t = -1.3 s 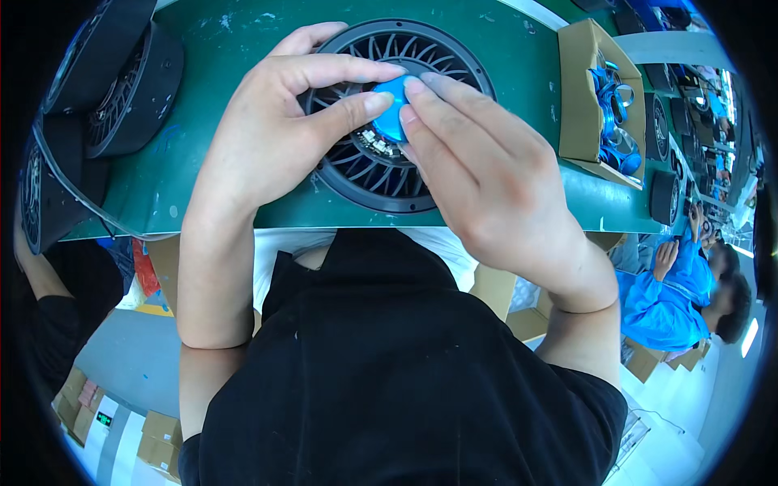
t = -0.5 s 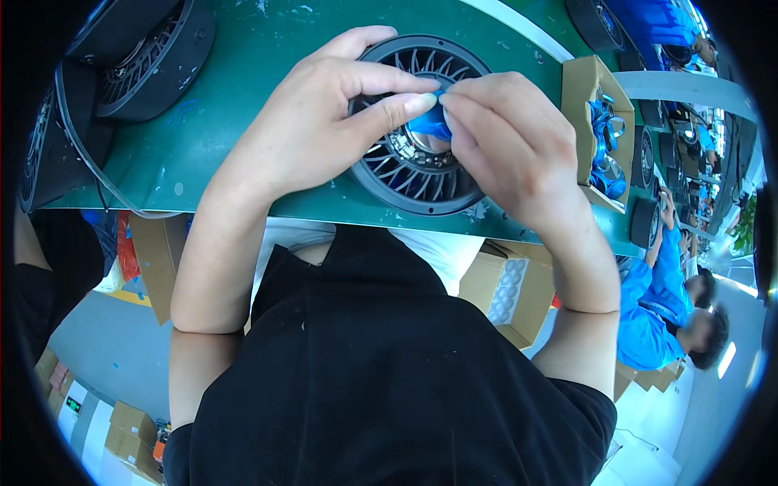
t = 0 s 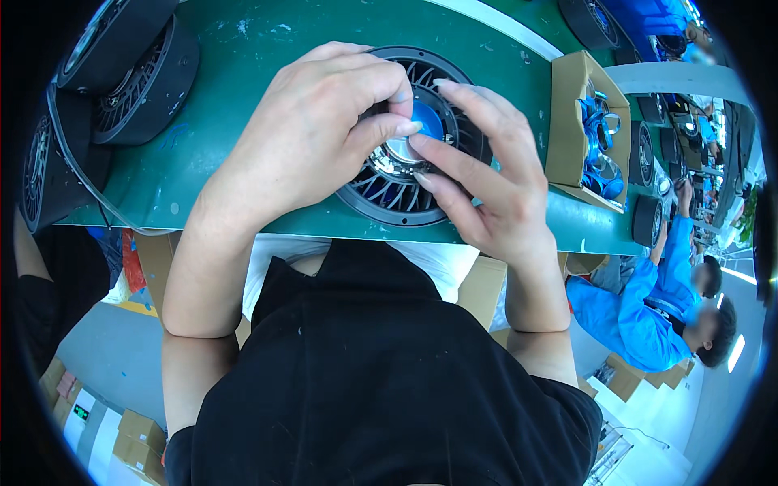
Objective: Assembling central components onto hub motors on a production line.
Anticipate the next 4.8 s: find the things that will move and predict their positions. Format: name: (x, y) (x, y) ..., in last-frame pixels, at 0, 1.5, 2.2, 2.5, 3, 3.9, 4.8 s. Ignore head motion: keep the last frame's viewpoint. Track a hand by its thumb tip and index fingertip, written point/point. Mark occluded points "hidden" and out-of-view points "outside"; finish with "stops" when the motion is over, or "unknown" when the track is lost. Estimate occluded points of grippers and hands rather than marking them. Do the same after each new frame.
black round hub motor: (408, 135) outside outside outside hidden hidden hidden
black round hub motor: hidden outside outside (393, 42) (405, 196) (383, 196) (400, 222)
round metal cap: (413, 131) outside outside outside hidden hidden hidden
round metal cap: hidden hidden (601, 166) (593, 156) (575, 159) (406, 186) (403, 186)
blue protective film: hidden hidden hidden hidden (575, 159) (406, 186) (403, 186)
left hand: (394, 122)/(391, 106) outside outside (276, 58)/(295, 107) (318, 195)/(306, 238) (341, 200)/(307, 241) (374, 194)/(366, 127)
right hand: (442, 169)/(435, 139) (569, 148)/(575, 119) (590, 175)/(608, 159) (582, 160)/(595, 139) (570, 184)/(600, 152) (414, 221)/(410, 197) (436, 212)/(447, 171)

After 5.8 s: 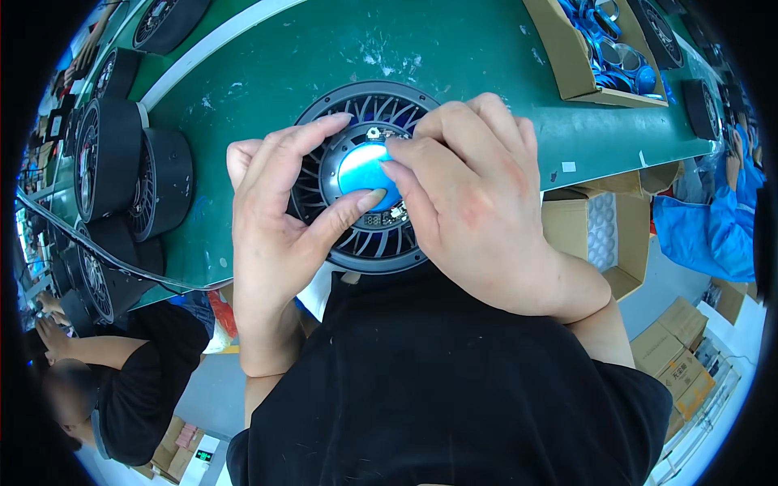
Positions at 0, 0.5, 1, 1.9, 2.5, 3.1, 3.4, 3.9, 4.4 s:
black round hub motor: (372, 176) (373, 175) (374, 175) (374, 175) (387, 172) (393, 164) (354, 72) outside outside
black round hub motor: (170, 19) (170, 19) (170, 19) (170, 19) (170, 19) (170, 19) (170, 19) outside (251, 40)
round metal cap: (370, 176) (366, 176) (371, 176) (372, 181) (383, 174) (384, 165) (346, 63) outside outside
blue protective film: (370, 176) (358, 169) (371, 176) (373, 184) (283, 217) hidden hidden hidden hidden
left hand: (377, 200)/(350, 126) (369, 201)/(350, 131) (375, 204)/(355, 132) (361, 203)/(352, 200) (299, 227)/(284, 201) (332, 191)/(332, 155) (292, 95)/(308, 80) outside (233, 84)/(248, 112)
right hand: (406, 174)/(405, 152) (376, 193)/(373, 182) (413, 180)/(412, 158) (405, 208)/(382, 173) (422, 211)/(379, 183) (425, 177)/(398, 143) (576, 36)/(575, 14) (593, 68)/(596, 38) (596, 69)/(605, 35)

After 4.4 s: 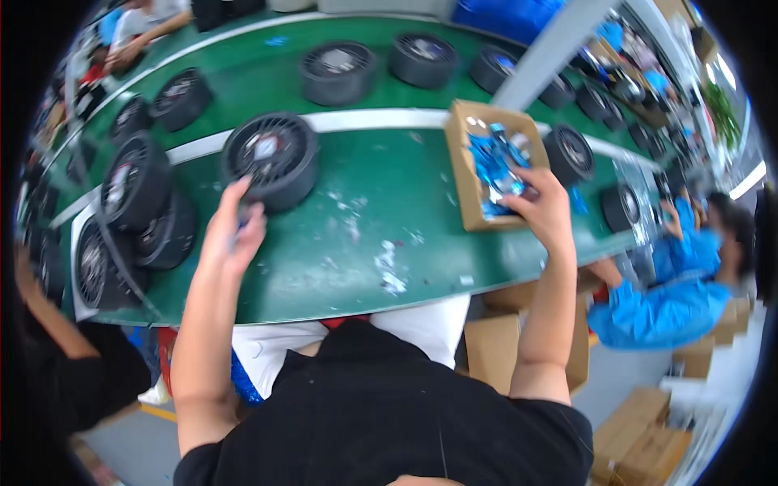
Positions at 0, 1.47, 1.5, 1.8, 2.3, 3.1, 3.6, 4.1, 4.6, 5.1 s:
black round hub motor: (270, 159) (282, 259) (282, 259) (280, 258) (233, 258) (241, 261) (270, 267) (302, 267) (300, 264) (305, 261)
round metal cap: (520, 191) (389, 245) (388, 244) (367, 244) (343, 257) (347, 255) (343, 246) (333, 238) (325, 240) (323, 247)
blue protective film: hidden hidden hidden (348, 244) (320, 257) (326, 256) (318, 252) stops
left hand: (245, 180)/(248, 205) (308, 308)/(297, 327) (308, 308)/(297, 328) (310, 312)/(299, 327) (314, 315)/(301, 321) (316, 316)/(301, 321) (288, 285)/(270, 250) (296, 252)/(305, 236) (301, 252)/(307, 242) (294, 260)/(302, 247)
right hand: (505, 201)/(515, 171) (366, 267)/(368, 200) (365, 270)/(366, 203) (345, 277)/(339, 220) (322, 283)/(320, 253) (340, 275)/(321, 253) (336, 268)/(316, 249) (344, 275)/(327, 262) (348, 279)/(335, 266) (344, 279)/(344, 266)

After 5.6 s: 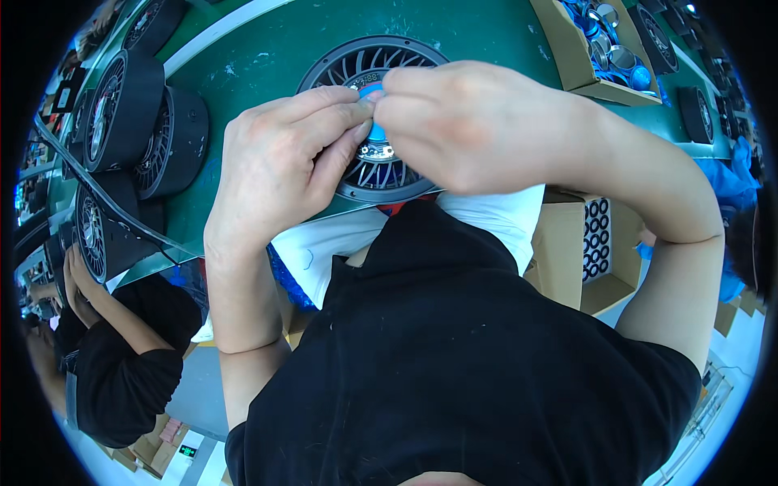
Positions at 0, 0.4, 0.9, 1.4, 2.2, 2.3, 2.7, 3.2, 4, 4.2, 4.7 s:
black round hub motor: (377, 118) (382, 117) (366, 121) (384, 123) outside outside outside outside hidden hidden hidden
black round hub motor: hidden hidden hidden outside outside outside outside (358, 126) (325, 142) (324, 138) (319, 138)
round metal cap: (379, 114) (386, 113) (385, 119) (380, 129) outside outside outside hidden hidden hidden hidden
round metal cap: hidden hidden hidden hidden (596, 21) (592, 28) (608, 32) (423, 73) (400, 100) (375, 112) (380, 137)
blue protective film: (377, 112) (379, 98) (257, 84) hidden hidden hidden hidden hidden hidden hidden hidden
blue protective film: hidden hidden hidden hidden hidden hidden (608, 32) (423, 73) (400, 100) (375, 112) (380, 137)
left hand: (361, 132)/(366, 114) (368, 127)/(369, 114) (255, 75)/(261, 92) (340, 175)/(332, 161) outside outside outside/(286, 19) (355, 192)/(368, 218) (332, 62)/(324, 110) (342, 60)/(328, 110) (351, 54)/(344, 96)
right hand: (423, 149)/(417, 131) (405, 123)/(403, 110) (406, 157)/(389, 129) (380, 181)/(380, 126) (588, 49)/(583, 31) (593, 45)/(595, 26) (605, 46)/(611, 30) (434, 108)/(434, 56) (417, 143)/(399, 89) (398, 150)/(378, 100) (402, 171)/(381, 132)

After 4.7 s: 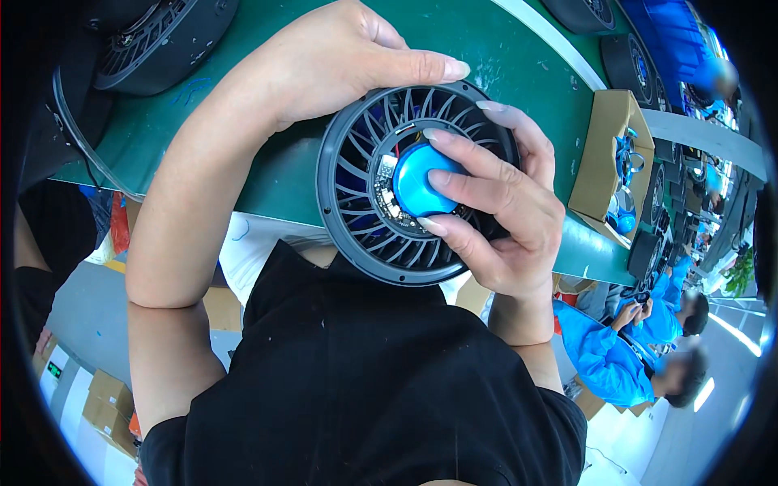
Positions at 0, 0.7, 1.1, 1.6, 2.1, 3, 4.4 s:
black round hub motor: (419, 180) (423, 196) (429, 197) (434, 192) (464, 200) (480, 191) (454, 236)
round metal cap: (428, 180) (431, 187) (435, 191) (439, 188) (470, 201) (512, 205) (463, 230)
left hand: (462, 77)/(410, 105) (410, 162)/(435, 99) (402, 160)/(427, 93) (406, 180)/(413, 108) (396, 189)/(444, 74) (384, 212)/(422, 158) (390, 228)/(438, 165)
right hand: (427, 225)/(438, 179) (433, 212)/(444, 168) (424, 215)/(446, 171) (439, 214)/(456, 171) (433, 202)/(457, 139) (437, 223)/(456, 186) (472, 218)/(474, 208)

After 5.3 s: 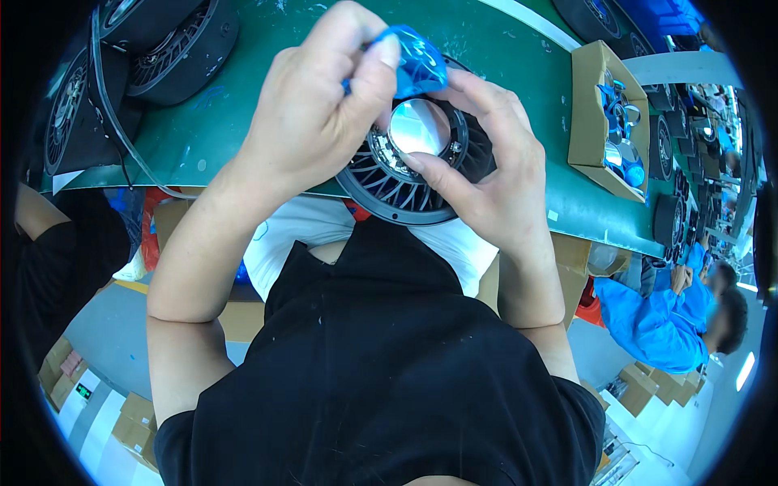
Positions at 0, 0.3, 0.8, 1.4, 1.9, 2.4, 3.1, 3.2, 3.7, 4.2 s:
black round hub motor: (416, 137) (408, 135) (409, 135) (412, 136) (436, 122) outside outside stops
black round hub motor: hidden hidden hidden hidden outside outside outside (372, 46) (394, 110) (379, 96)
round metal cap: (418, 129) (409, 129) (412, 130) (418, 129) (432, 114) outside outside outside hidden hidden
round metal cap: hidden hidden hidden hidden hidden hidden hidden (617, 118) (516, 85) (419, 100)
blue protective film: (411, 63) (318, 83) (328, 97) hidden hidden hidden (300, 67) (275, 128) (273, 136) (302, 171)
left hand: (395, 65)/(386, 61) (332, 58)/(329, 37) (376, 70)/(380, 58) (395, 120)/(367, 80) (355, 93)/(354, 110) outside (325, 9)/(342, 61) (300, 62)/(316, 115) (316, 100)/(304, 99) (358, 155)/(316, 104)
right hand: (421, 152)/(442, 77) (424, 164)/(419, 118) (422, 164)/(420, 131) (419, 171)/(414, 125) (512, 120)/(543, 79) (585, 123)/(594, 107) (606, 122)/(605, 122) (626, 117)/(615, 113) (535, 106)/(531, 74) (430, 133)/(432, 94)

